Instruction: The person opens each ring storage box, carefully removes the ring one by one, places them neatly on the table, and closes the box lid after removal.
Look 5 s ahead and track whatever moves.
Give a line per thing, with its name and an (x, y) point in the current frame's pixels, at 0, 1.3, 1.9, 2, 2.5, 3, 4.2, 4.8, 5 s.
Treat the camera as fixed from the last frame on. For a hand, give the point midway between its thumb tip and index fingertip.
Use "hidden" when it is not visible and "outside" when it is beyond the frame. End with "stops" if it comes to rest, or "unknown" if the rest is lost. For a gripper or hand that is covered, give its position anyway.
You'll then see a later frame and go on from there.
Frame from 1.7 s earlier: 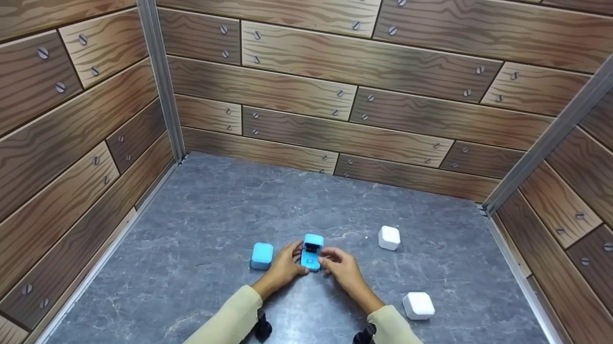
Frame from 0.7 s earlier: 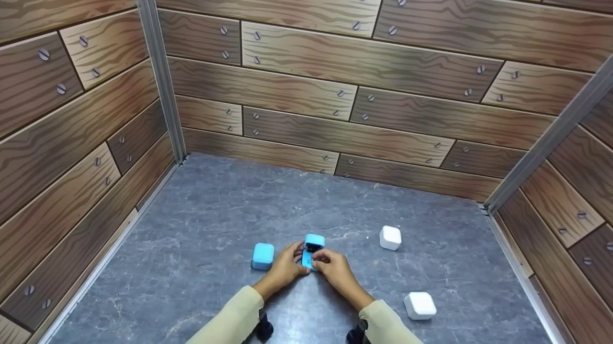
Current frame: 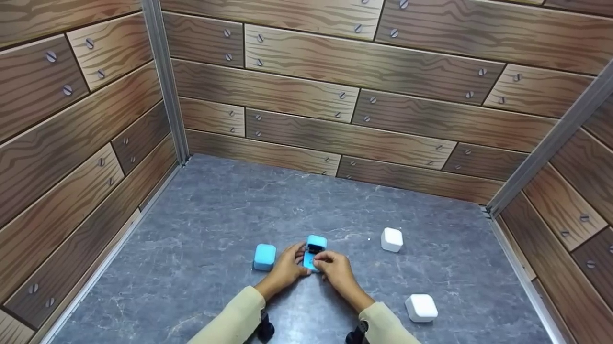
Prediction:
thin silver ring: (314, 261) (317, 262) (313, 280) (312, 286) (308, 295) stops
right hand: (322, 261) (325, 261) (322, 278) (320, 282) (318, 293) (320, 292) (337, 244) (331, 241) (330, 242)

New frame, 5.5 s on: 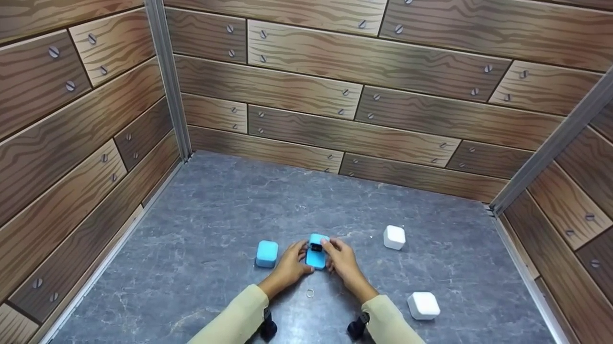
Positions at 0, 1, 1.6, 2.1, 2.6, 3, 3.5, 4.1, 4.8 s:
left hand: (320, 256) (321, 257) (320, 258) (321, 259) (321, 259) (321, 258) (323, 255) (336, 243) (364, 231)
right hand: (332, 241) (331, 246) (327, 254) (328, 257) (327, 257) (327, 258) (329, 258) (350, 251) (381, 240)

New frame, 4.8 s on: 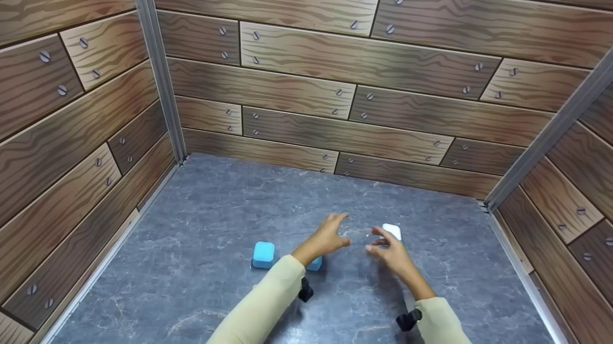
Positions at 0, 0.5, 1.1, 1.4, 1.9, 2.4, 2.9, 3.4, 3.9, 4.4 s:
white ring box: (392, 233) (392, 233) (390, 235) (390, 235) (388, 236) (384, 239) (379, 244) (373, 248) (366, 254) (363, 259)
left hand: (359, 230) (374, 231) (382, 232) (386, 235) (391, 238) (386, 240) (381, 244) (374, 250) (369, 257) (365, 261)
right hand: (377, 239) (398, 232) (402, 234) (402, 237) (400, 239) (396, 243) (389, 248) (383, 253) (378, 258) (375, 262)

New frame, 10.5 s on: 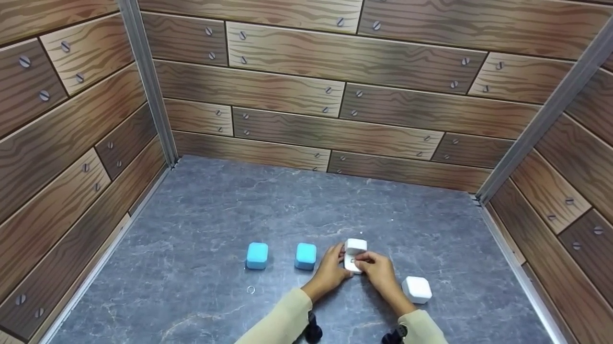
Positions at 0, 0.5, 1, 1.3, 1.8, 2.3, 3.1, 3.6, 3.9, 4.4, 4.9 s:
dark metal ring: (353, 261) (354, 260) (354, 260) (355, 259) (354, 269) (356, 284) (354, 296) stops
right hand: (363, 262) (363, 261) (363, 261) (364, 260) (364, 269) (364, 281) (361, 293) (363, 291) (367, 282) (377, 257) (375, 243)

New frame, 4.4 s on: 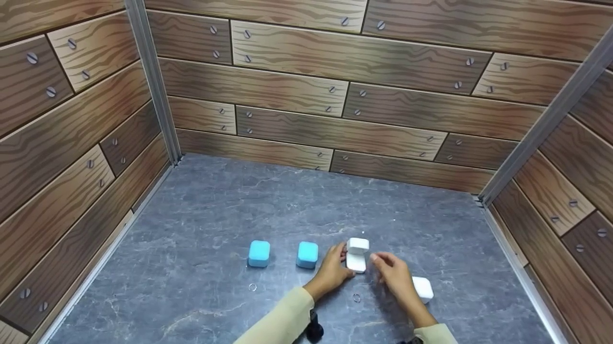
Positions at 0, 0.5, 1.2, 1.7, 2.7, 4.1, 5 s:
left hand: (358, 260) (358, 260) (358, 259) (358, 260) (359, 261) (378, 255) (413, 283)
right hand: (378, 257) (377, 243) (371, 245) (369, 247) (369, 259) (384, 257) (429, 278)

